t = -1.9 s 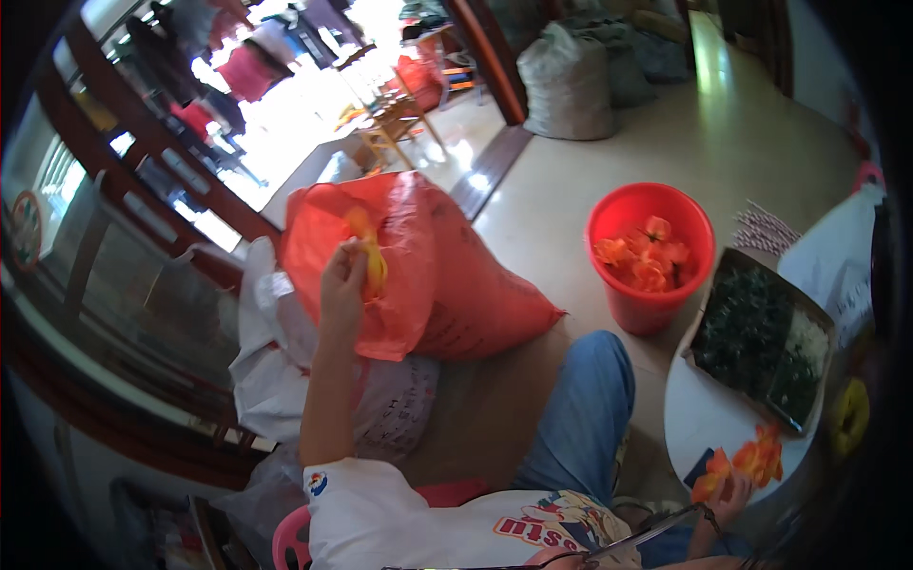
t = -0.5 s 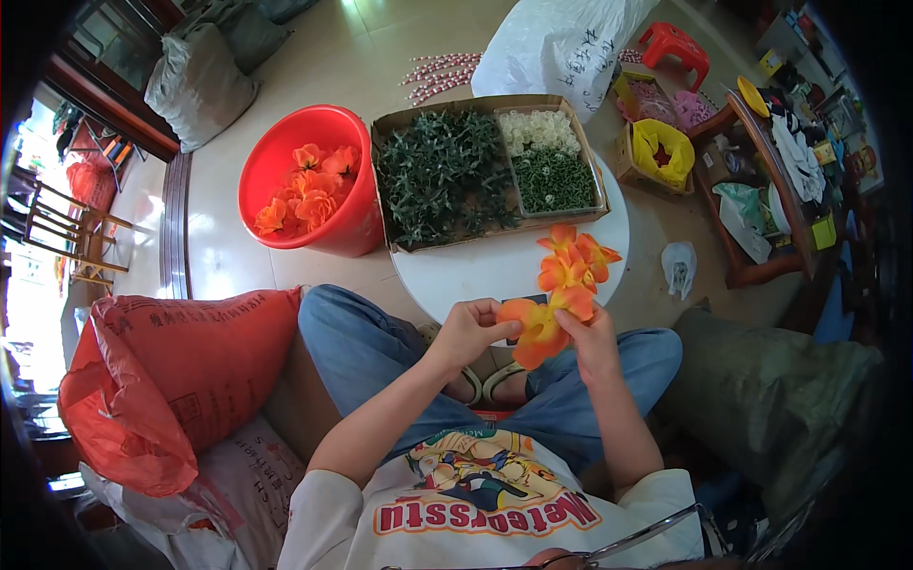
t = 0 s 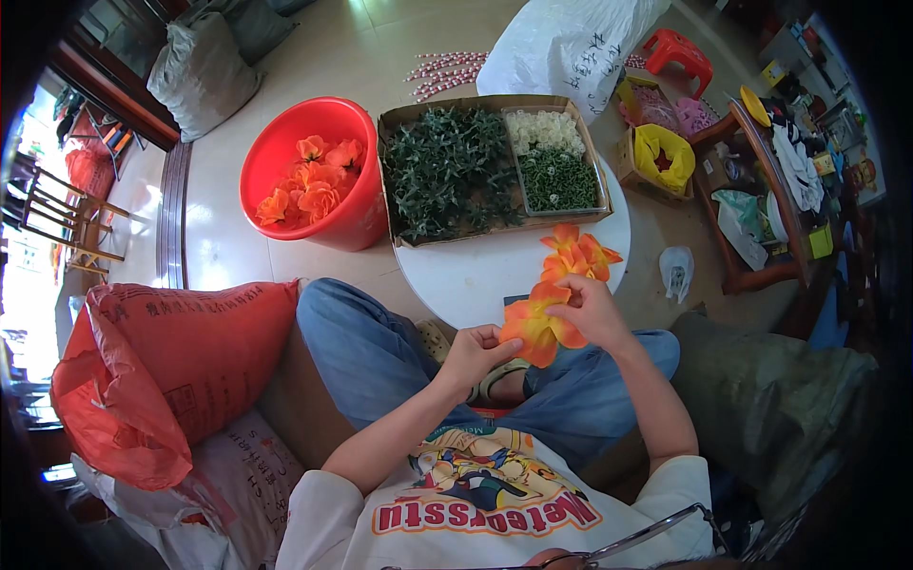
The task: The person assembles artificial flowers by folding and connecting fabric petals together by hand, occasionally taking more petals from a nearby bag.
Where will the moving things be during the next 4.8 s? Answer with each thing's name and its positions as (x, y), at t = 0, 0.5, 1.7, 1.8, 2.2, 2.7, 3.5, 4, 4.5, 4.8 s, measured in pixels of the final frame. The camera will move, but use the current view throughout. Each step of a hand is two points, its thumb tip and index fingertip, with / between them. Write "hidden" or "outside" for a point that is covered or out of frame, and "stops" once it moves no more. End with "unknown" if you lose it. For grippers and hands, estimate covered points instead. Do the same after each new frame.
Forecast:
orange fabric rose: (551, 299) (540, 323) (553, 316) (554, 317) (556, 316) (553, 315) (548, 318) (538, 318) stops
green plastic calyx: hidden hidden hidden hidden hidden (489, 184) (544, 319) (540, 324) (536, 320) (544, 318)
left hand: (519, 344)/(521, 344) (521, 342)/(521, 345) (542, 330)/(538, 317) (541, 329)/(537, 317) (542, 331)/(540, 316) (544, 329)/(542, 317) (539, 332)/(539, 315) (536, 348)/(527, 310) (521, 351)/(510, 314) (506, 352)/(492, 316)
right hand: (550, 306)/(552, 290) (537, 311)/(539, 300) (571, 247)/(572, 245) (567, 217)/(570, 215) (500, 203)/(502, 202) (498, 187)/(492, 181) (554, 326)/(552, 313) (547, 330)/(548, 319) (540, 326)/(546, 321) (554, 325)/(555, 315)

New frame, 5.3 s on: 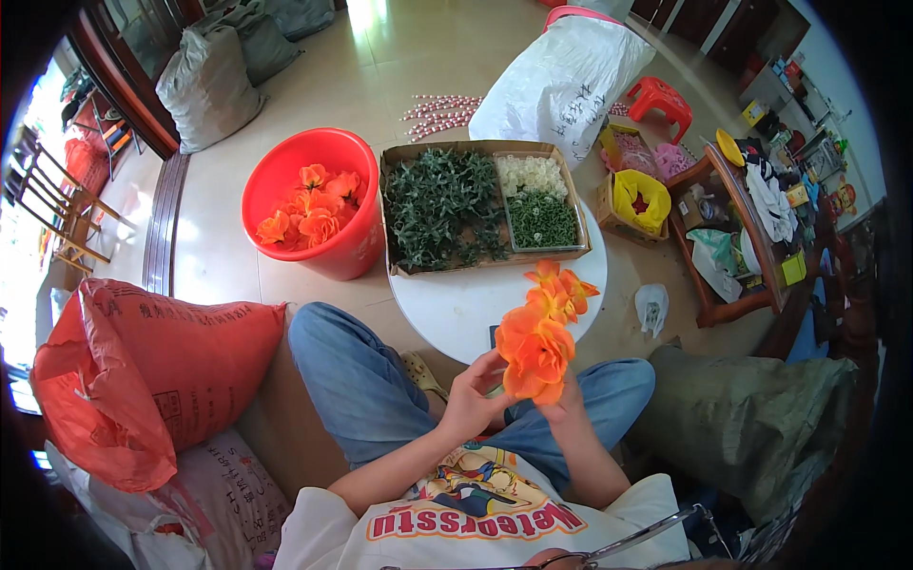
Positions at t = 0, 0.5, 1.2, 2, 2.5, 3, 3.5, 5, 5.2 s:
orange fabric rose: (535, 353) (504, 349) (301, 225) hidden hidden hidden hidden hidden hidden
left hand: (520, 390)/(509, 345) (516, 388)/(496, 337) (319, 236)/(297, 225) (330, 292)/(305, 257) (179, 407)/(155, 400) (163, 526)/(160, 525) (171, 503)/(169, 502) (439, 311)/(438, 310) (439, 314)/(430, 315)
right hand: (551, 354)/(535, 335) (516, 357)/(500, 342) (511, 379)/(494, 375) (645, 341)/(646, 333) unknown

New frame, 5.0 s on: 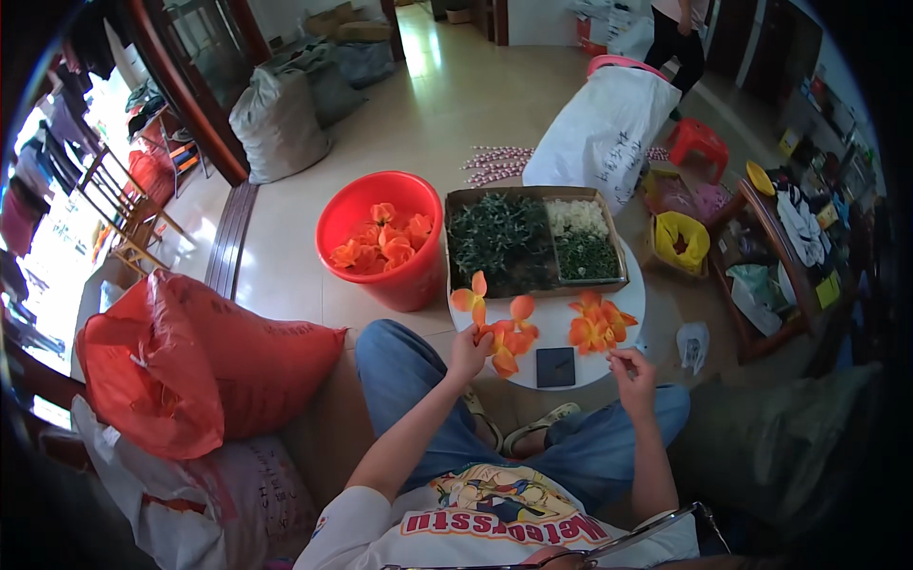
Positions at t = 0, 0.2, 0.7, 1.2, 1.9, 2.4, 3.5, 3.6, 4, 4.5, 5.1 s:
left hand: (491, 335)/(490, 335) (491, 341)/(483, 341) (494, 344)/(487, 343) (475, 337)/(467, 323) (449, 346)/(433, 328) (443, 341)/(423, 331) (411, 346)/(382, 329) (392, 354)/(367, 334) (346, 407)/(326, 389) (347, 407)/(328, 389) (347, 393)/(341, 376)
right hand: (615, 359)/(613, 354) (608, 355)/(607, 351) (486, 309)/(474, 300) (515, 334)/(498, 320) (655, 331)/(658, 318) (665, 411)/(676, 408) (594, 264)/(597, 261) (590, 267)/(591, 265) (557, 363)/(562, 360) (556, 364)/(565, 359) (553, 371)/(564, 368)

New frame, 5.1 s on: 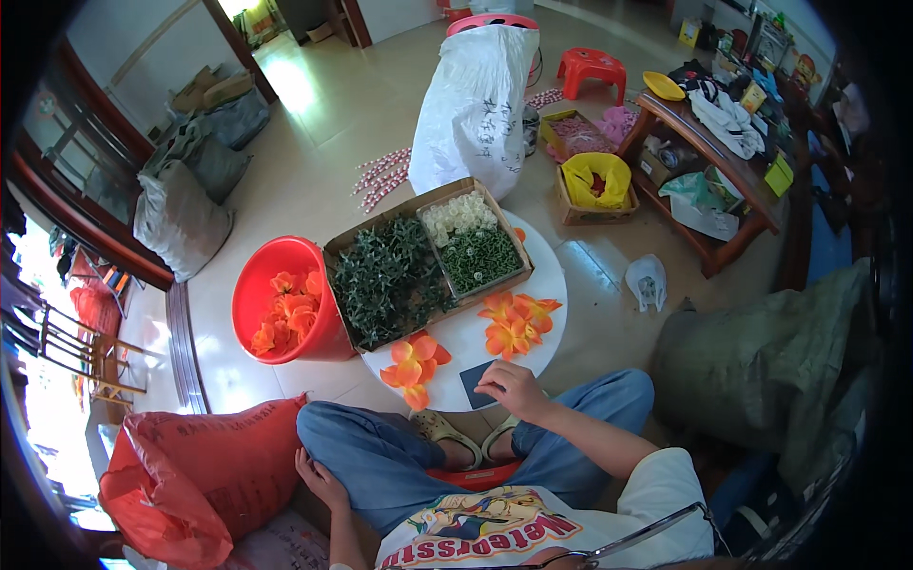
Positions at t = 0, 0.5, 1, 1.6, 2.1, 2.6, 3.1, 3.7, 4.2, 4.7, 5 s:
small orange petal layer: hidden (504, 336) (504, 336) (495, 398) (494, 394) (492, 386) (488, 380) (492, 385) (491, 381) stops
small green plastic stem piece: hidden hidden hidden hidden hidden hidden hidden hidden hidden (477, 251) (486, 334)
left hand: (314, 464)/(302, 450) (317, 459)/(307, 446) (319, 453)/(307, 440) (463, 423)/(481, 419) (480, 398)/(484, 394) (480, 383)/(483, 375) (484, 387)/(485, 383) (488, 383)/(487, 379) (494, 392)/(491, 383) (491, 392)/(487, 383) (481, 397)/(474, 385)
right hand: (479, 392)/(489, 386) (510, 377)/(513, 367) (526, 348)/(526, 340) (513, 401)/(509, 402) (502, 401)/(497, 395) (511, 382)/(507, 385) (504, 382)/(502, 385) (504, 383)/(505, 386) (487, 272)/(491, 267) (482, 263)/(481, 254) (491, 332)/(490, 329)

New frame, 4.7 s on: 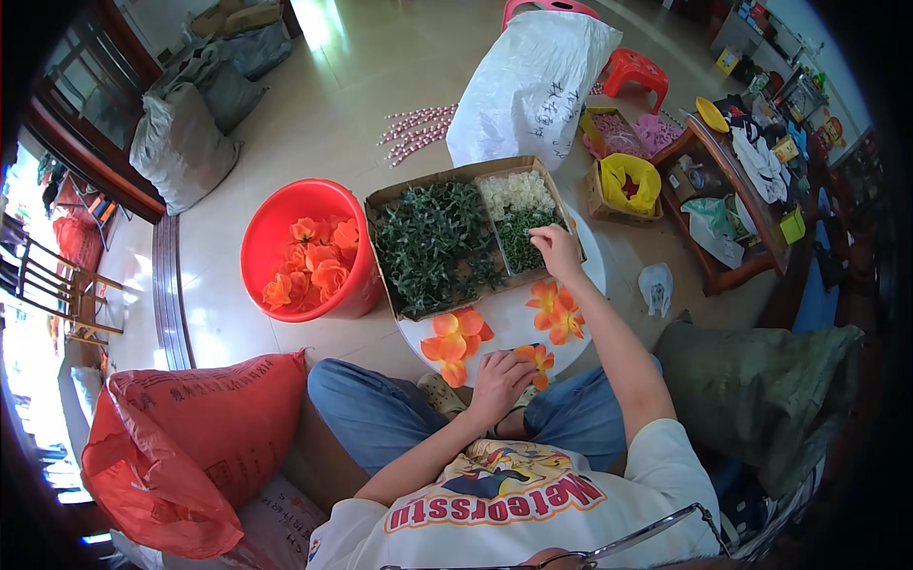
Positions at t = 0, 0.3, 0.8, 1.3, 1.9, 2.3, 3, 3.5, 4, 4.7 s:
small green plastic stem piece: (529, 232) (539, 319) hidden hidden hidden hidden hidden hidden hidden hidden
left hand: (534, 376)/(533, 367) (524, 380)/(522, 368) (524, 377)/(522, 367) (524, 378)/(524, 370) (524, 378)/(524, 370) (526, 378)/(525, 370) (526, 377)/(524, 370) (526, 377)/(524, 370) (527, 376)/(526, 369) (459, 344)/(454, 332)
right hand: (533, 246)/(533, 236) (545, 318)/(543, 315) (536, 373)/(539, 362) stops

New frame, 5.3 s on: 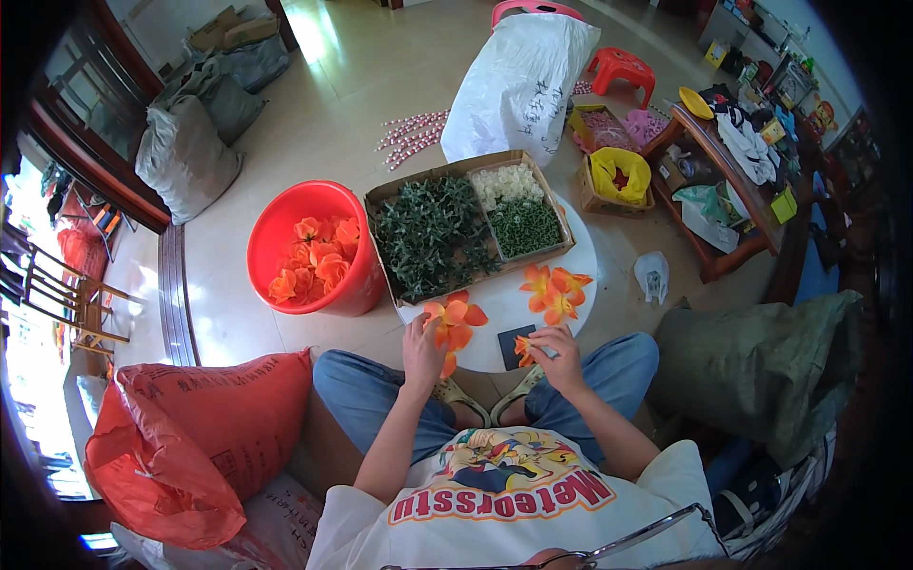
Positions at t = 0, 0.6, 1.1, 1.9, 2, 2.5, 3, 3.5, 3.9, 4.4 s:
orange-yellow petal layer: (451, 326) (487, 323) (536, 344) (531, 347) (532, 346) (518, 349) (529, 337) (531, 340) (531, 340) (521, 347)
left hand: (445, 339)/(438, 319) (487, 330)/(489, 326) (517, 348)/(520, 346) (516, 344)/(517, 344) (520, 345)/(520, 344) (430, 367)/(422, 361) (213, 568)/(213, 568) (247, 553)/(248, 555) (231, 564)/(233, 560) (156, 511)/(155, 511)
right hand: (531, 350)/(534, 344) (536, 338)/(553, 302) (540, 346)/(536, 342) (537, 343)/(534, 342) (536, 342)/(534, 341) (534, 345)/(537, 340) (545, 330)/(548, 325) (542, 331)/(544, 329) (542, 330)/(543, 328) (538, 340)/(539, 335)

